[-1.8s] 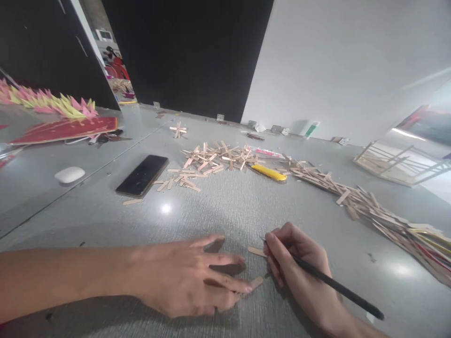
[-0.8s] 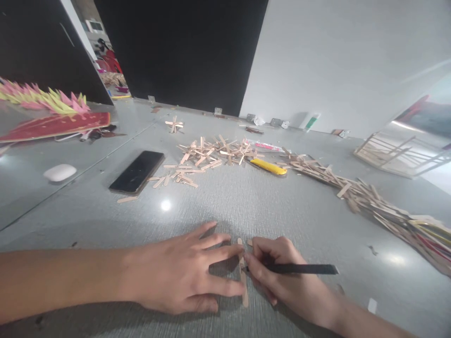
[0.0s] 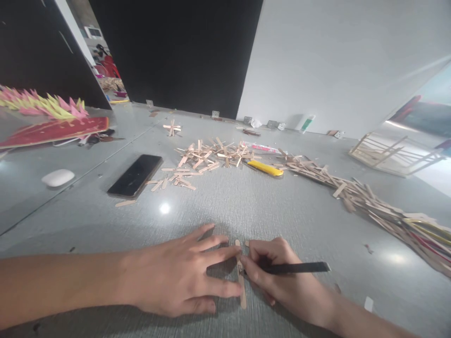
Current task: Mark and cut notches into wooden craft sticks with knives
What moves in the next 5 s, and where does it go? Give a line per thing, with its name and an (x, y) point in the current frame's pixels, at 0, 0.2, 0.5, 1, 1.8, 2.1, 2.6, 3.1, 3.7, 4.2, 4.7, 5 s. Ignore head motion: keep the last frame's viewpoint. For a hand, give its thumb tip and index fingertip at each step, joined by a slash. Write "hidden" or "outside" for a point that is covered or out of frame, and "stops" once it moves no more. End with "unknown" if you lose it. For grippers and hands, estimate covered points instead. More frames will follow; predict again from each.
black pen: (289, 269) (289, 269) (289, 268) (288, 269) (292, 268) (291, 268) (290, 268) (290, 267) (292, 257) (292, 234) stops
yellow utility knife: (266, 168) (266, 168) (266, 168) (266, 168) (266, 168) (266, 168) (266, 168) (266, 168) (266, 168) (266, 168) (274, 162) (297, 168)
left hand: (221, 309)/(242, 292) (220, 309)/(242, 294) (220, 308)/(242, 292) (219, 307)/(243, 292) (220, 304)/(243, 291) (219, 307)/(243, 292) (219, 306)/(244, 293) (220, 304)/(244, 292) (219, 298)/(243, 290) stops
right hand: (238, 260)/(262, 278) (237, 260)/(261, 278) (239, 256)/(263, 278) (240, 260)/(265, 277) (238, 264)/(264, 279) (236, 265)/(262, 279) (237, 264)/(267, 278) (238, 258)/(265, 273) (297, 234)/(277, 238) (276, 185)/(269, 177) (278, 164)/(280, 159) (309, 158)/(304, 153)

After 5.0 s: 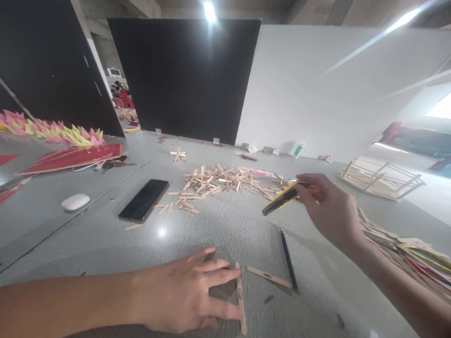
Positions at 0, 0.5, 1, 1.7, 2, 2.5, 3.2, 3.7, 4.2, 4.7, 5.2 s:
yellow utility knife: (286, 196) (292, 197) (300, 202) (302, 285) (294, 306) (296, 305) (295, 307) (296, 306) (285, 311) (288, 315) (294, 308)
left hand: (220, 324)/(246, 317) (220, 324)/(248, 316) (219, 325)/(248, 317) outside/(252, 310) outside/(253, 311) outside/(254, 305) outside/(253, 304) outside/(260, 310) outside/(258, 299) outside/(258, 296) outside/(260, 301)
right hand: (297, 187)/(293, 182) (282, 194)/(300, 177) (275, 203)/(277, 208) (250, 266)/(251, 282) (250, 278)/(248, 289) (251, 281)/(249, 291) (251, 282)/(248, 289) (242, 274)/(248, 299) (244, 276)/(257, 304) (243, 280)/(258, 307) (243, 275)/(257, 304)

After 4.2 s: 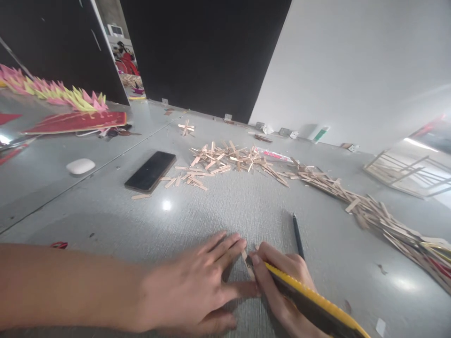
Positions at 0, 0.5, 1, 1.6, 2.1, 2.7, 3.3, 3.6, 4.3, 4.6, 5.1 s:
pen-marked wooden craft stick: (250, 270) (250, 270) (251, 272) (251, 273) (251, 274) (250, 271) (250, 271) (250, 271) (238, 290) (243, 279) (249, 263)
yellow utility knife: (309, 300) (312, 304) (321, 299) (323, 298) (322, 296) (317, 308) (321, 310) (320, 312) (345, 292) (353, 283) (333, 288)
left hand: (241, 326)/(270, 280) (239, 321)/(269, 277) (240, 323)/(271, 281) (244, 328)/(273, 280) (242, 327)/(272, 281) (241, 313)/(258, 276) (239, 310)/(262, 271) (241, 312)/(264, 270) (227, 294)/(238, 306) (228, 313)/(252, 297) (234, 318)/(266, 275)
right hand: (255, 256)/(267, 283) (254, 260)/(268, 286) (255, 255)/(267, 283) (252, 253)/(262, 278) (254, 254)/(264, 279) (253, 260)/(266, 284) (253, 261)/(268, 286) (256, 261)/(267, 289) (270, 242)/(276, 268) (276, 236)/(279, 264) (263, 247)/(271, 272)

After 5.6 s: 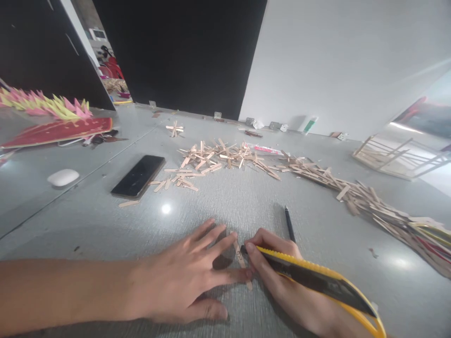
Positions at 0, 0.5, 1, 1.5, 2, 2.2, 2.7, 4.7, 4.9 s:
yellow utility knife: (316, 278) (314, 277) (314, 285) (314, 294) (315, 282) (313, 282) (313, 289) (315, 290) (314, 294)
left hand: (229, 318)/(256, 273) (230, 321)/(257, 273) (231, 299)/(255, 266) (228, 291)/(249, 263) (234, 303)/(256, 266) (234, 303)/(256, 266) (233, 300)/(252, 262) stops

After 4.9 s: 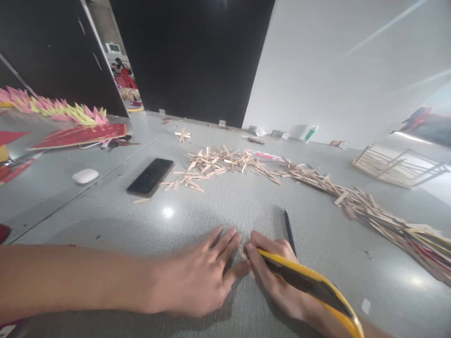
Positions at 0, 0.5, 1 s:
yellow utility knife: (306, 281) (302, 272) (302, 277)

